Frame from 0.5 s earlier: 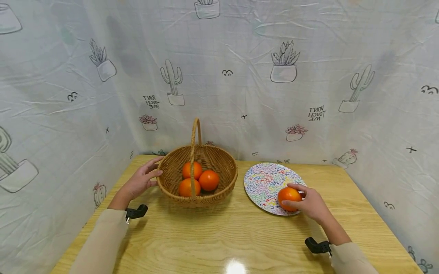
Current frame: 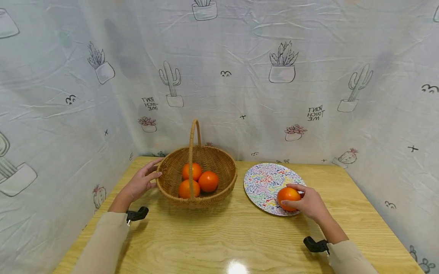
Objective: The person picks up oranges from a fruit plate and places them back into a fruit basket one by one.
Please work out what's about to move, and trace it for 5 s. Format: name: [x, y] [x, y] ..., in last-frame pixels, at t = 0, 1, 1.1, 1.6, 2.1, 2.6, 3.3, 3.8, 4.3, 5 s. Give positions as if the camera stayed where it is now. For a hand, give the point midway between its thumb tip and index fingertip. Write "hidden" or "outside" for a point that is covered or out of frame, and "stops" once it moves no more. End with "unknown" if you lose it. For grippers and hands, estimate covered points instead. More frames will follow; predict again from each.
orange: [289, 199] [289, 200] [288, 199] [289, 199] [281, 193] [270, 184] [262, 170] [248, 160] [232, 155] [216, 153]
right hand: [283, 196] [282, 196] [282, 195] [284, 195] [277, 189] [267, 181] [258, 166] [244, 157] [227, 151] [211, 148]

